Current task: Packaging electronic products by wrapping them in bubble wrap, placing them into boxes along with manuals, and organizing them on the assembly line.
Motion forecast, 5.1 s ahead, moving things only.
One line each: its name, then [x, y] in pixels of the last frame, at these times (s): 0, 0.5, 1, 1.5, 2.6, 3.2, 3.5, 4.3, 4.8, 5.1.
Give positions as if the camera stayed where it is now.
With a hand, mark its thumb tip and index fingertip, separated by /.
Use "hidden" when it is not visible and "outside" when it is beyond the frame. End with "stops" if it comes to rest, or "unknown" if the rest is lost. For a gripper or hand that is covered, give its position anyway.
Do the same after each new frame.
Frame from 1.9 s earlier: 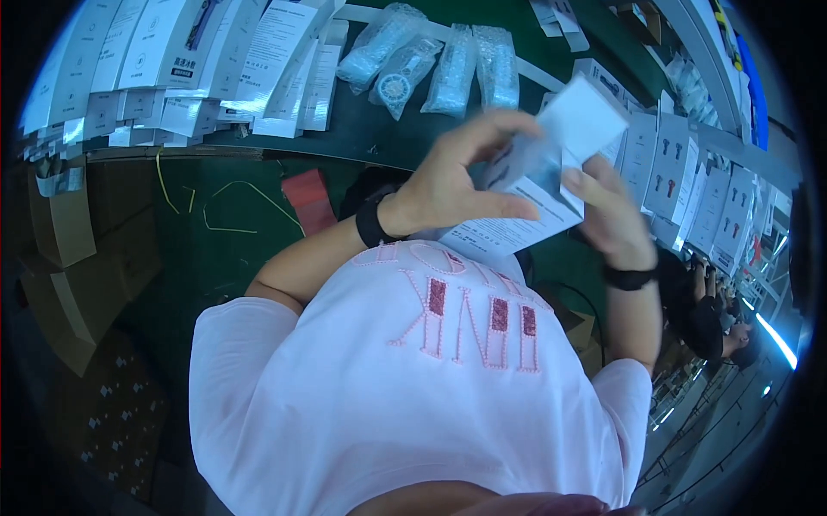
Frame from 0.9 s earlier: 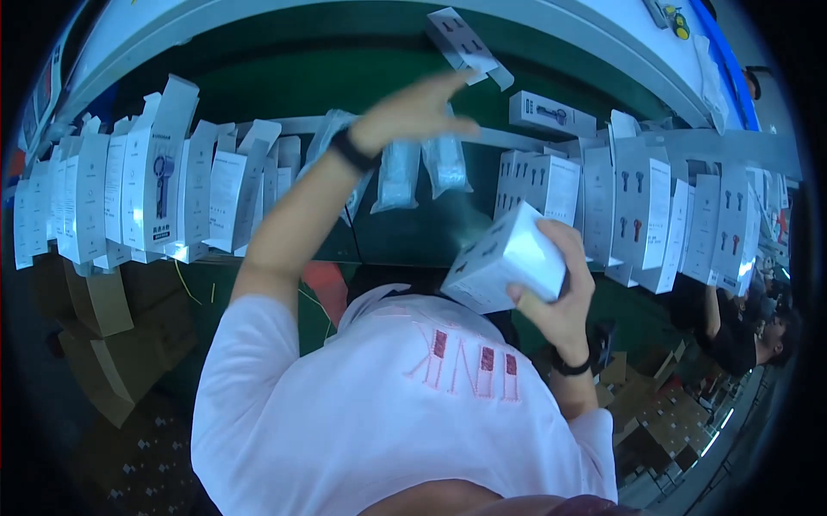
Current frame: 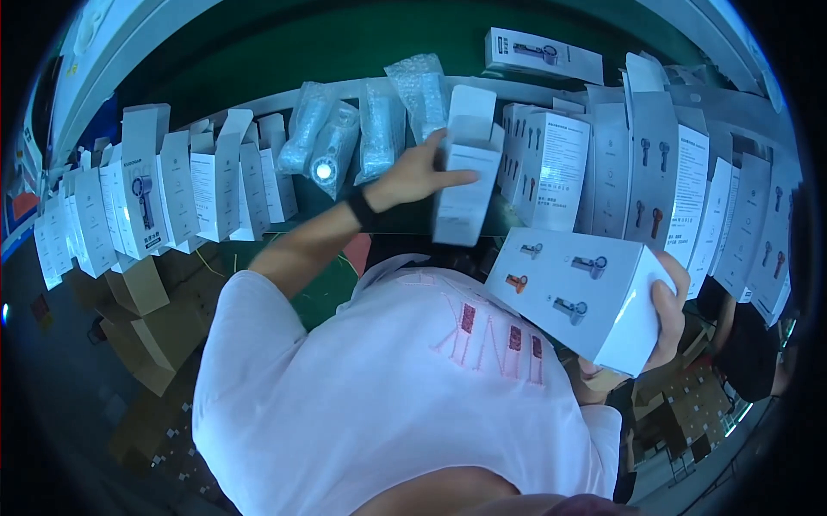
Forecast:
white fan product box: [579, 294] [596, 358] [655, 413] [713, 263] hidden hidden hidden hidden hidden hidden
white fan product box: [544, 55] [527, 49] [492, 202] [504, 161] [355, 334] stops
bubble-wrapped handheld fan: [379, 129] hidden hidden hidden [393, 105] [328, 260] [319, 268] [330, 263] [363, 255] [382, 292]
left hand: [470, 177]/[446, 135] [495, 65]/[498, 24] [482, 171]/[448, 125] [443, 134]/[396, 117] [412, 139]/[383, 126] [351, 306]/[361, 237] [309, 286]/[374, 237] [318, 309]/[342, 266] [339, 285]/[380, 244] [351, 336]/[398, 262]
right hand: [592, 319]/[645, 282] [605, 395]/[658, 370] [671, 438]/[698, 424] [722, 261]/[730, 277] [456, 335]/[457, 302] [348, 307]/[283, 255] [322, 302]/[265, 297] unknown

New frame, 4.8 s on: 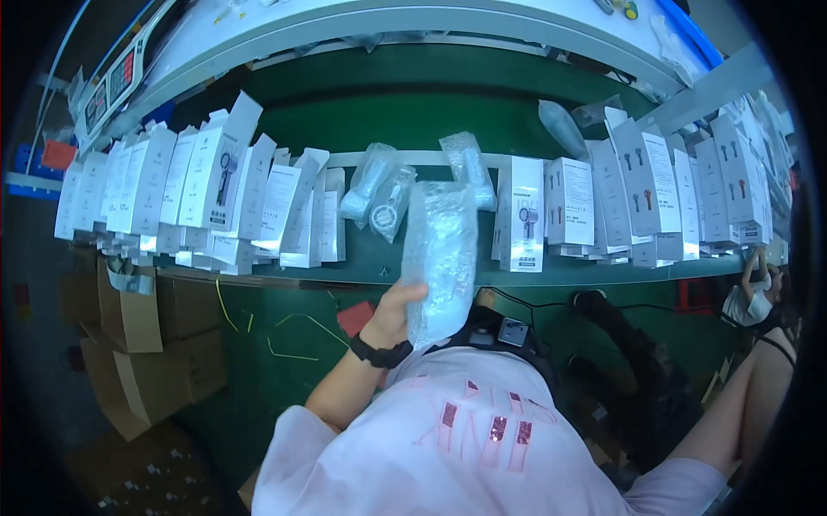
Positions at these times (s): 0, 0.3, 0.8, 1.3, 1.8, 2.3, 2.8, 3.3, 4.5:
white fan product box: [525, 214] [525, 214] [525, 214] [525, 214] [525, 214] [524, 217] [508, 214] [423, 235] [417, 300]
bubble-wrapped handheld fan: [439, 262] [481, 258] [466, 265] [491, 247] [529, 304] [584, 302] [562, 287] [532, 270] [416, 261]
left hand: [419, 283]/[448, 261] [455, 298]/[486, 243] [411, 263]/[497, 275] [474, 290]/[481, 259] [503, 326]/[518, 304] [537, 210]/[496, 173] [530, 213]/[485, 173] [403, 207]/[433, 211] [397, 268]/[413, 242]

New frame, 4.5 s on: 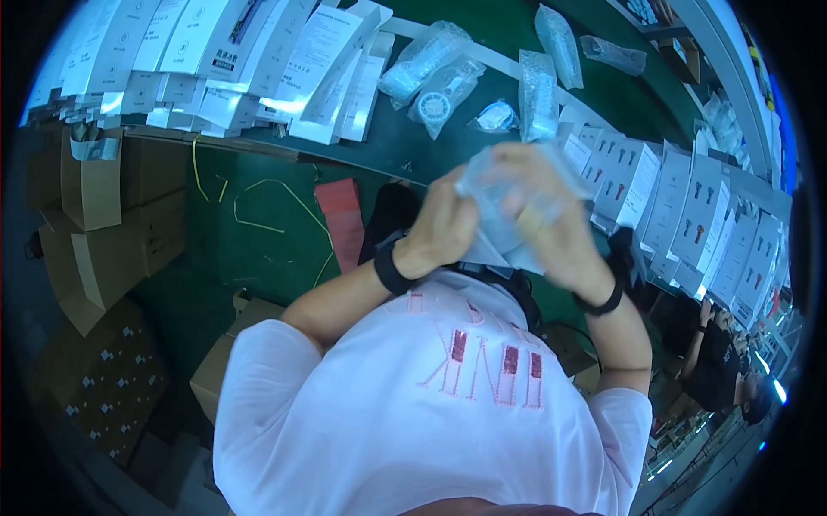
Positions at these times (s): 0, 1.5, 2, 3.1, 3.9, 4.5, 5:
white fan product box: [488, 239] [525, 246] [556, 248] [660, 190] stops
bubble-wrapped handheld fan: [558, 45] [558, 45] [558, 45] [539, 12] [596, 88] [604, 103] [611, 111]
left hand: [469, 189]/[486, 162] [516, 241]/[528, 168] [546, 246]/[546, 187] [590, 59]/[579, 8] [537, 32]/[568, 50] [491, 36]/[510, 38] [528, 111]/[531, 73]
right hand: [521, 201]/[514, 172] [564, 203]/[558, 157] [569, 244]/[559, 213] [638, 222]/[666, 200] [603, 133]/[625, 112] [615, 168]/[643, 135] [620, 163]/[643, 130]

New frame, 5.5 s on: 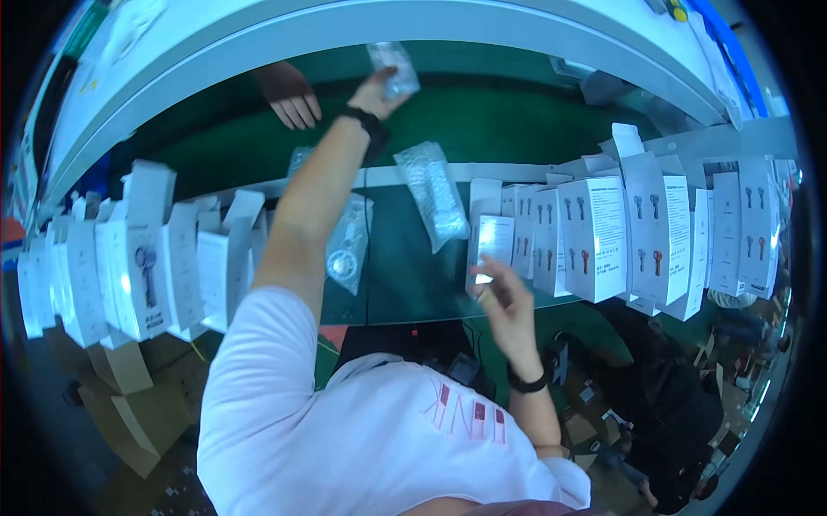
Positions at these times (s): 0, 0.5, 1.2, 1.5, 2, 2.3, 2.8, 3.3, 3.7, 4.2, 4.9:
white fan product box: [605, 86] [605, 86] [605, 86] [592, 73] [411, 239] [379, 253] [403, 281] [343, 351] stops
bubble-wrapped handheld fan: [393, 68] [444, 48] [444, 48] [444, 48] hidden hidden hidden hidden hidden hidden hidden
bubble-wrapped handheld fan: [433, 193] [433, 193] [433, 193] [433, 193] [433, 193] [433, 193] [444, 172] [438, 285] [414, 363] [437, 355] [477, 350]
left hand: [388, 69]/[392, 68] [489, 50]/[460, 24] [580, 96]/[570, 46] [587, 80]/[590, 51] [386, 195]/[405, 200] [365, 220]/[400, 226] [416, 249]/[405, 239] [470, 356]/[440, 260] [395, 387]/[455, 317] [434, 370]/[435, 306] [459, 358]/[456, 306]
right hand: [477, 288]/[483, 259] [474, 318]/[476, 298] [499, 324]/[500, 303] [491, 327]/[493, 306] [483, 263]/[478, 234] [453, 85]/[490, 73] [441, 189]/[459, 157] [449, 341]/[604, 232] [442, 422]/[392, 425] [437, 398]/[410, 407] [516, 296]/[509, 249]

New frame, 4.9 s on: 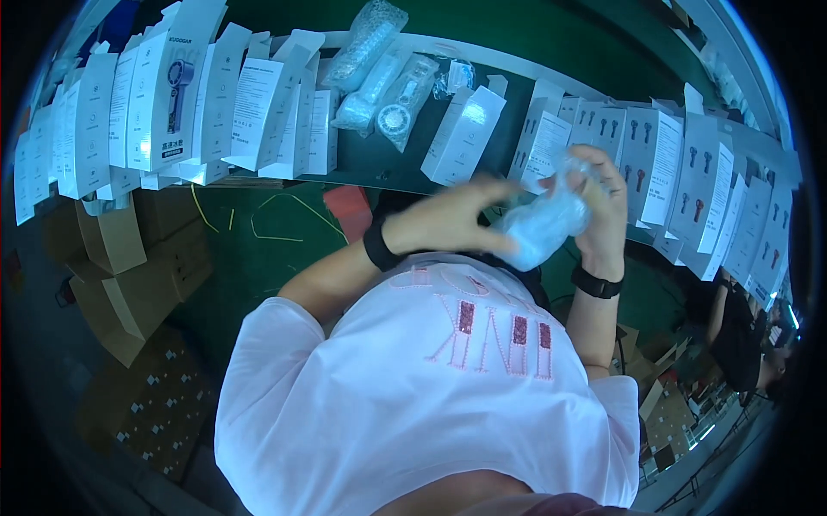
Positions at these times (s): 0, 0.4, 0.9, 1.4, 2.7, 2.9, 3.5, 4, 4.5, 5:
white fan product box: [463, 135] [469, 140] [498, 190] [409, 216] [546, 202] [541, 249] [528, 248] [524, 235] [539, 270] [553, 263]
bubble-wrapped handheld fan: [545, 219] [613, 126] [580, 175] [394, 187] hidden hidden hidden [543, 187] hidden hidden
small clear accessory packet: [455, 79] [455, 79] [455, 79] [455, 79] [623, 208] [571, 210] [573, 240] hidden hidden hidden
left hand: [510, 233]/[512, 183] [474, 166]/[441, 121] [505, 203]/[485, 139] [417, 209]/[448, 169] [533, 250]/[545, 149] [531, 268]/[549, 181] [537, 270]/[547, 178] [524, 249]/[528, 136] [537, 270]/[553, 183] [556, 258]/[585, 194]
right hand: [586, 181]/[582, 141] [672, 113]/[679, 97] [631, 99]/[628, 75] [484, 177]/[462, 159] [640, 209]/[644, 180] [582, 215]/[585, 187] [584, 256]/[582, 229] [642, 280]/[684, 222] [587, 247]/[592, 207] [565, 268]/[581, 225]

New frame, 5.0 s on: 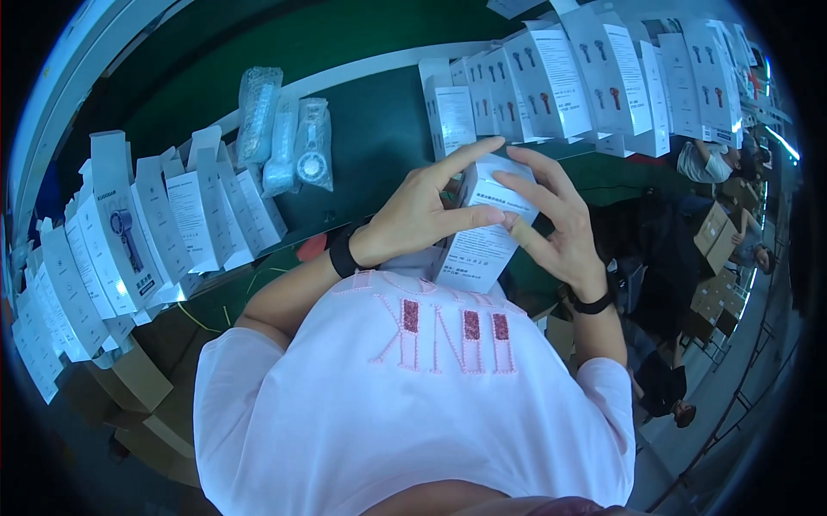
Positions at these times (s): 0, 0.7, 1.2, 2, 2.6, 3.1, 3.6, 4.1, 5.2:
white fan product box: [451, 119] [452, 116] [387, 103] [371, 115] stops
white fan product box: [485, 226] [601, 88] [576, 71] stops
white fan product box: [514, 6] [514, 6] [514, 6] [445, 104] [397, 207] [281, 278] [220, 259] [343, 221] [282, 206]
bubble-wrapped handheld fan: [313, 144] [313, 144] [313, 144] [313, 144] [313, 144] [325, 127] [351, 178] [587, 17] [250, 146]
left hand: [495, 216]/[497, 145] [479, 133]/[446, 85] [435, 122]/[395, 69] [428, 79]/[436, 86] [399, 159]/[416, 174] [280, 288]/[301, 240] [205, 256]/[238, 180] [363, 218]/[347, 136] [217, 172]/[243, 136]
right hand: [511, 220]/[504, 175] [603, 105]/[638, 62] [583, 101]/[612, 69] [541, 163]/[550, 128] [437, 66]/[441, 37] [323, 116]/[339, 89] [472, 169]/[445, 47] [733, 64]/outside [499, 128]/[504, 105]

